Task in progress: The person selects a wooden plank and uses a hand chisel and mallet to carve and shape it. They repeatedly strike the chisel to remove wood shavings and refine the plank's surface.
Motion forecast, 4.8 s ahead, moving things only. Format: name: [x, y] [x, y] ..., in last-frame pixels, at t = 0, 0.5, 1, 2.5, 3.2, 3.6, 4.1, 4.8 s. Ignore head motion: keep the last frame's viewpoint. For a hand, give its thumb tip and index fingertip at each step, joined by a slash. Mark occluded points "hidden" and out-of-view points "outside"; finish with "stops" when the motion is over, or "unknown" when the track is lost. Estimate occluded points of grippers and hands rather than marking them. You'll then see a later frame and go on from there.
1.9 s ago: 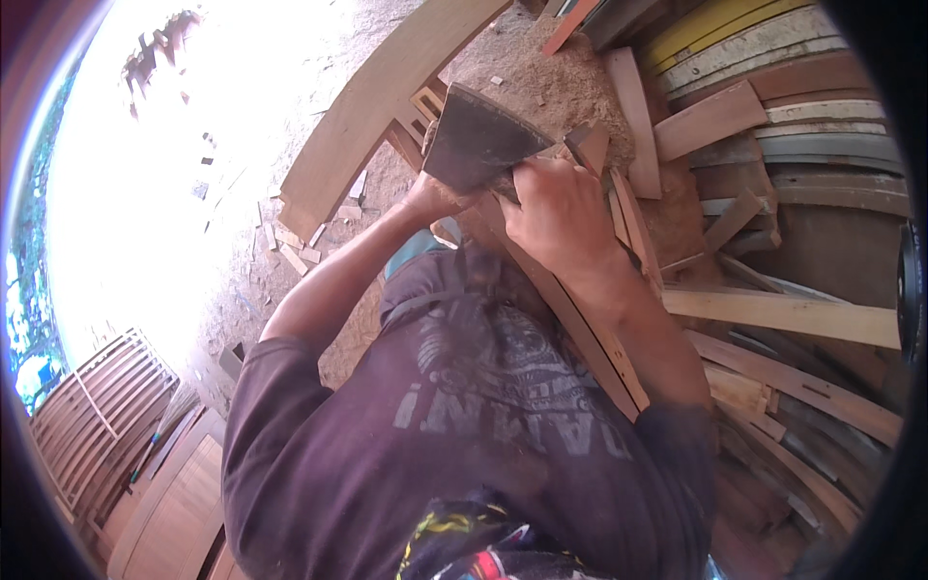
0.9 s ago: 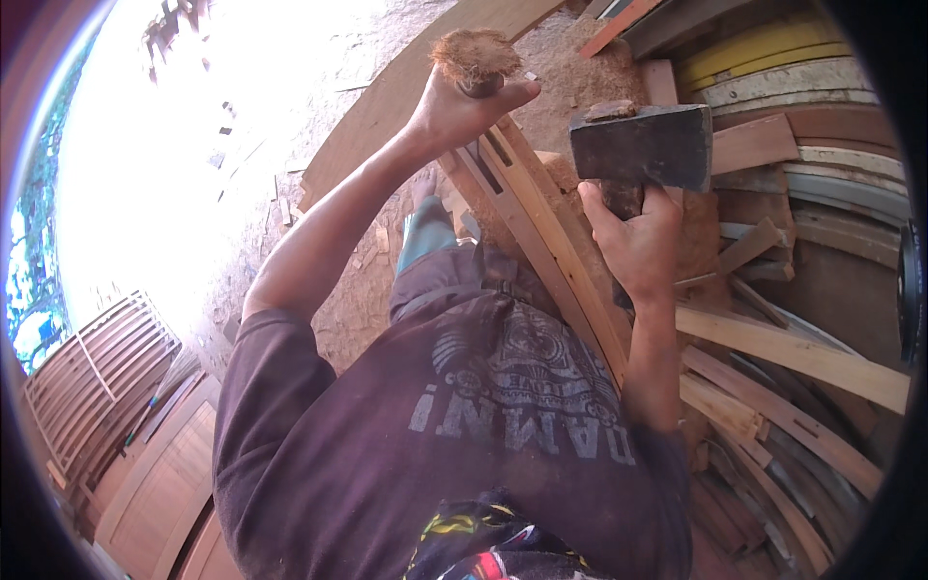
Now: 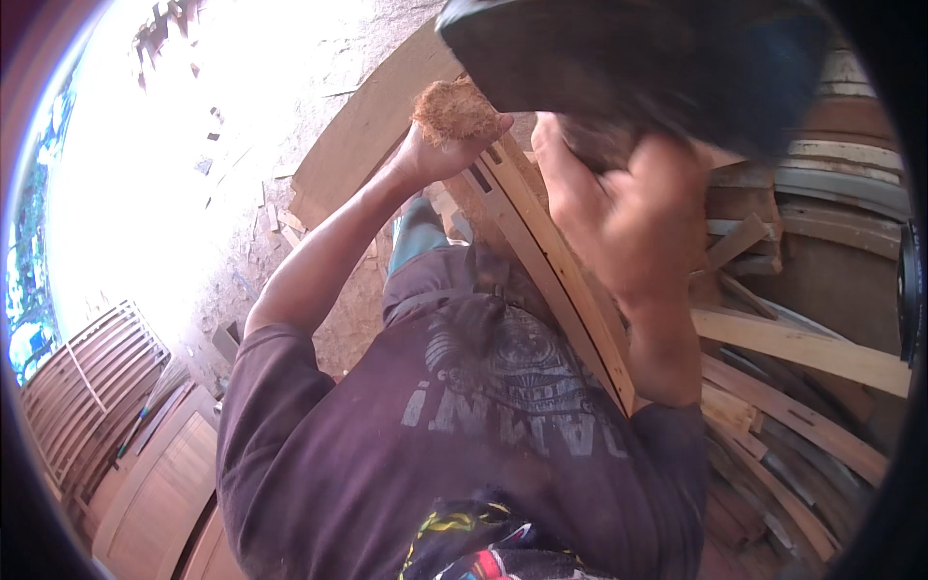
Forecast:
chisel with frayed wooden handle: [455, 116] [456, 96] [475, 113] [463, 161] [479, 130] [435, 106] [448, 78] [430, 109]
hatchet with dark steel head: [626, 80] [631, 103] [697, 103] [571, 138] [669, 132] [670, 103] [664, 93] [537, 73]
left hand: [490, 136]/[492, 120] [511, 106]/[490, 109] [522, 127]/[509, 119] [507, 170]/[516, 142] [528, 146]/[514, 140] [489, 111]/[472, 114] [503, 93]/[473, 96] [504, 112]/[503, 90]
right hand: [525, 135]/[557, 133] [572, 138]/[592, 127] [566, 142]/[588, 129] [530, 193]/[548, 184] [561, 175]/[589, 173] [589, 151]/[605, 139] [583, 126]/[602, 104] [528, 141]/[549, 125]

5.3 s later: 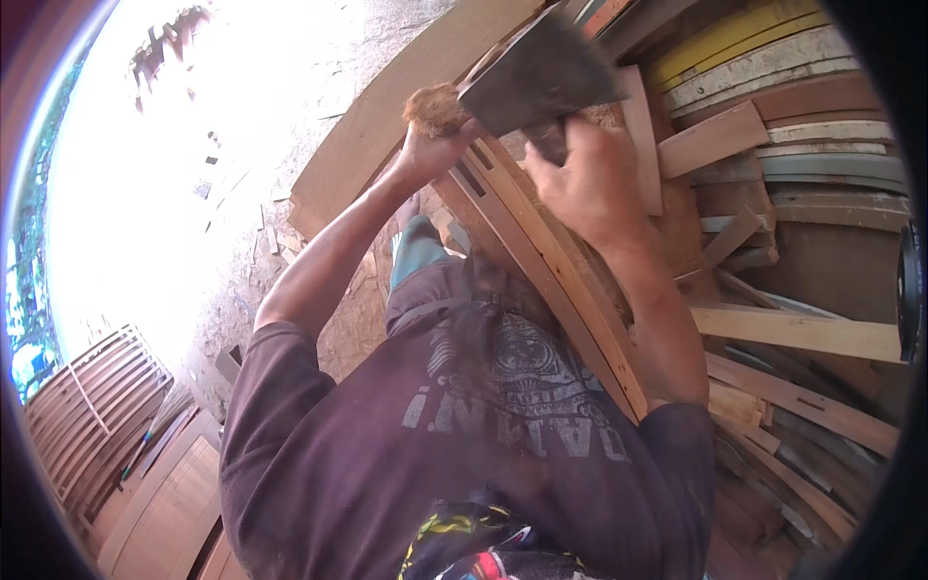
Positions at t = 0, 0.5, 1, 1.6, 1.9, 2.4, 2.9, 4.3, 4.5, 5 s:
chisel with frayed wooden handle: [436, 113] [436, 124] [450, 132] [467, 142] [473, 137] [484, 130] [484, 151] [463, 180] [432, 116] [427, 103]
hatchet with dark steel head: [542, 81] [505, 111] [511, 99] [616, 72] [536, 124] [662, 99] [689, 106] [511, 158] [567, 134] [598, 140]
left hand: [493, 121]/[493, 110] [488, 140]/[497, 127] [514, 148]/[514, 115] [501, 151]/[501, 142] [498, 143]/[496, 140] [530, 137]/[512, 133] [513, 160]/[516, 147] [502, 179]/[513, 162] [467, 116]/[460, 127] [481, 107]/[462, 118]
right hand: [526, 144]/[542, 125] [525, 178]/[536, 166] [529, 166]/[543, 147] [532, 157]/[557, 145] [547, 190]/[559, 169] [581, 149]/[604, 138] [558, 166]/[581, 163] [537, 191]/[550, 182] [560, 188]/[572, 170] [564, 189]/[580, 167]

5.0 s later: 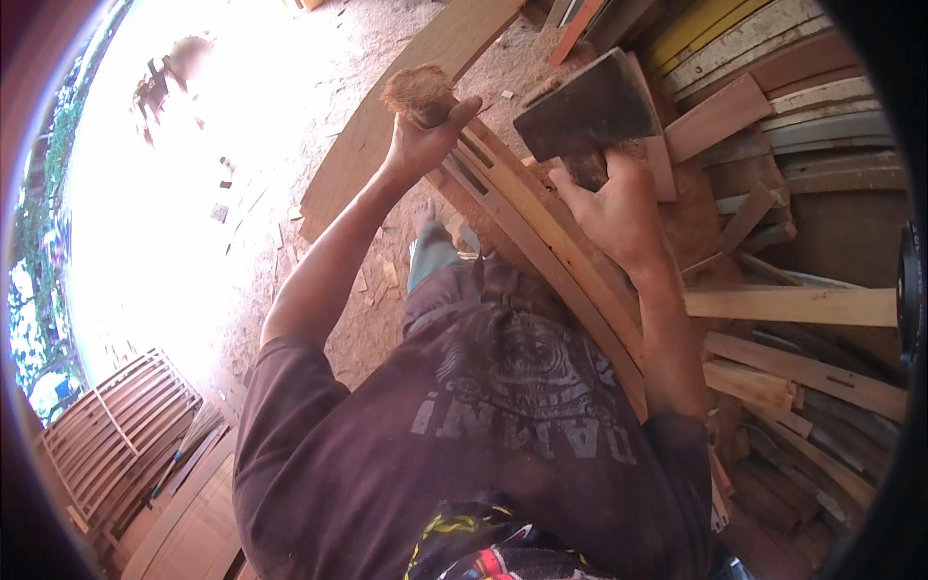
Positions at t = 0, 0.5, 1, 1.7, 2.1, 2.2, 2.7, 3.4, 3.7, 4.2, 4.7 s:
chisel with frayed wooden handle: [423, 104] [425, 146] [383, 68] [425, 133] [449, 123] [457, 119] [460, 135] [429, 99] [430, 74] [440, 90] [449, 104]
hatchet with dark steel head: [586, 116] [484, 95] [601, 43] [504, 60] [565, 16] [592, 6] [549, 35] [591, 103] [587, 106] [475, 75] [571, 85]
left hand: [475, 102]/[458, 115] [487, 143]/[483, 121] [425, 53]/[414, 83] [481, 124]/[475, 114] [498, 116]/[481, 129] [501, 117]/[486, 125] [499, 133]/[496, 130] [485, 96]/[468, 109] [488, 65]/[457, 87] [480, 105]/[482, 88] [494, 105]/[479, 107]
right hand: [559, 167]/[573, 145] [515, 146]/[525, 130] [535, 96]/[554, 92] [490, 134]/[506, 117] [518, 67]/[529, 55] [515, 62]/[531, 50] [513, 98]/[538, 85] [562, 154]/[571, 139] [560, 153]/[569, 141] [504, 116]/[517, 103] [544, 132]/[560, 121]

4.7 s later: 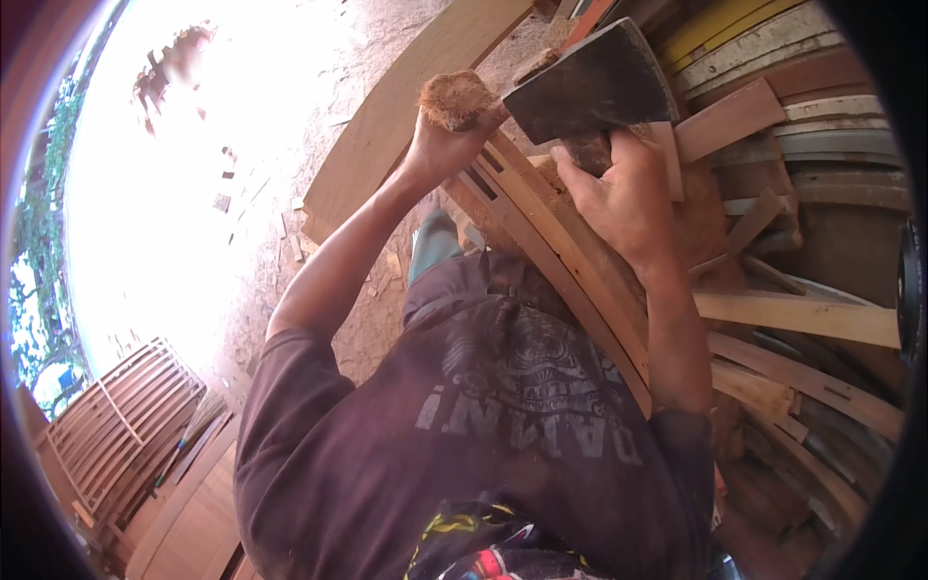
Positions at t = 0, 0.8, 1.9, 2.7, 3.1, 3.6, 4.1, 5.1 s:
chisel with frayed wooden handle: [455, 106] hidden [435, 133] [449, 155] [453, 134] [435, 152] [438, 110] [421, 118]
hatchet with dark steel head: [587, 96] [477, 109] [505, 105] [590, 95] [608, 88] [534, 79] [550, 110] [593, 100]
left hand: [503, 109]/[487, 109] [485, 132]/[484, 112] [491, 136]/[487, 124] [484, 151]/[483, 148] [504, 131]/[488, 134] [486, 150]/[487, 134] [469, 118]/[466, 118] [480, 115]/[473, 126]
right hand: [556, 146]/[574, 133] [495, 161]/[509, 144] [515, 169]/[528, 150] [556, 154]/[572, 135] [561, 138]/[578, 120] [511, 161]/[531, 146] [543, 177]/[557, 157] [568, 161]/[589, 143]

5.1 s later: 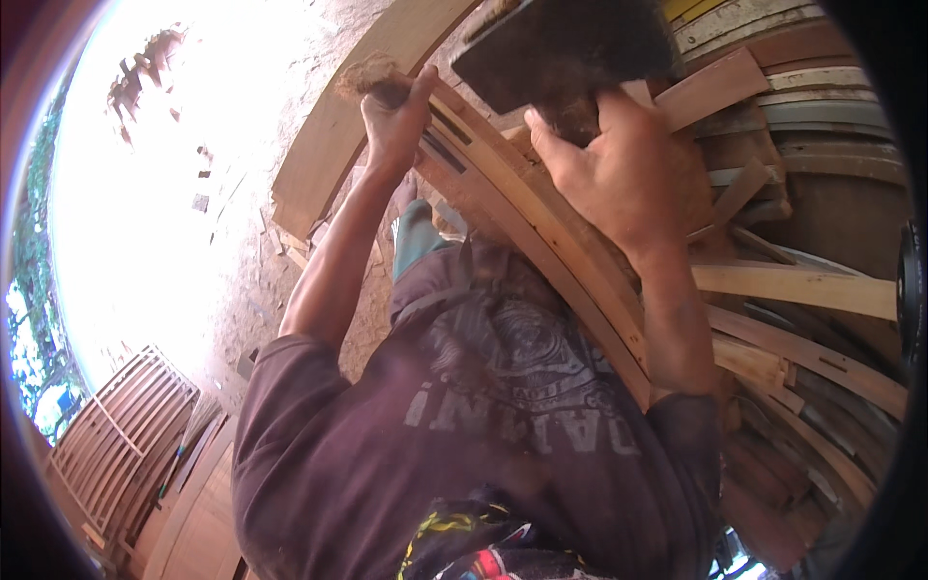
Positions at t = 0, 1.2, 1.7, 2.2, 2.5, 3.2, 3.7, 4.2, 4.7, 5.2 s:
chisel with frayed wooden handle: [387, 91] [329, 58] [430, 44] [575, 199] [573, 211] [568, 213] [551, 213] [537, 183] [431, 23] [452, 43]
hatchet with dark steel head: [563, 55] [640, 149] [621, 150] [564, 265] [567, 267] hidden hidden hidden [560, 256] [635, 261]
left hand: [448, 84]/[442, 96] [387, 30]/[379, 62] [497, 54]/[475, 62] [578, 221]/[584, 196] [565, 232]/[576, 208] [566, 228]/[572, 206] [564, 230]/[564, 203] [536, 188]/[540, 160] [482, 21]/[454, 41] [511, 53]/[480, 61]
right hand: [538, 120]/[560, 100] [592, 183]/[604, 180] [581, 183]/[590, 177] [568, 291]/[583, 259] [583, 286]/[596, 250] [574, 235]/[588, 196] [554, 239]/[569, 205] [551, 247]/[574, 196] [538, 302]/[563, 276] [562, 256]/[578, 259]

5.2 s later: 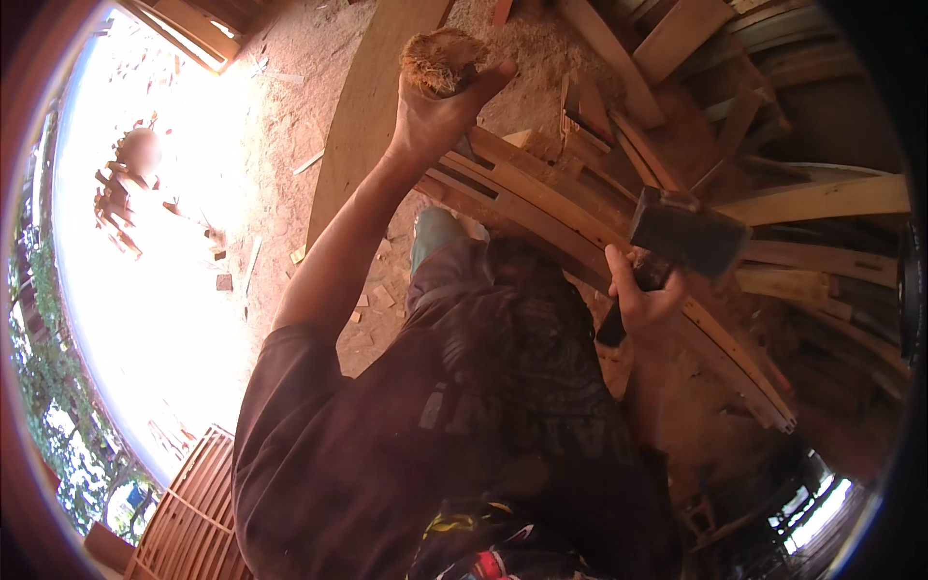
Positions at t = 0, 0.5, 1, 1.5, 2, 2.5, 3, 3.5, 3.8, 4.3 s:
chisel with frayed wooden handle: [445, 75] [442, 78] [454, 82] [416, 126] [427, 109] [438, 93] [461, 92] [462, 99] [465, 139] [447, 136]
hatchet with dark steel head: [679, 241] [668, 212] [665, 175] [498, 70] [484, 108] [616, 82] [627, 75] [683, 20] [519, 57] [540, 102]
left hand: [509, 71]/[480, 86] [518, 68]/[487, 89] [522, 77]/[487, 98] [493, 102]/[485, 95] [492, 138]/[491, 121] [505, 85]/[474, 107] [530, 87]/[497, 106] [526, 92]/[500, 104] [530, 124]/[522, 98] [487, 141]/[475, 137]
right hand: [611, 254]/[625, 253] [609, 232]/[622, 244] [605, 206]/[617, 194] [523, 142]/[540, 116] [528, 166]/[534, 137] [584, 149]/[594, 118] [596, 142]/[606, 105] [603, 81]/[623, 50] [541, 133]/[554, 102] [560, 181]/[572, 157]

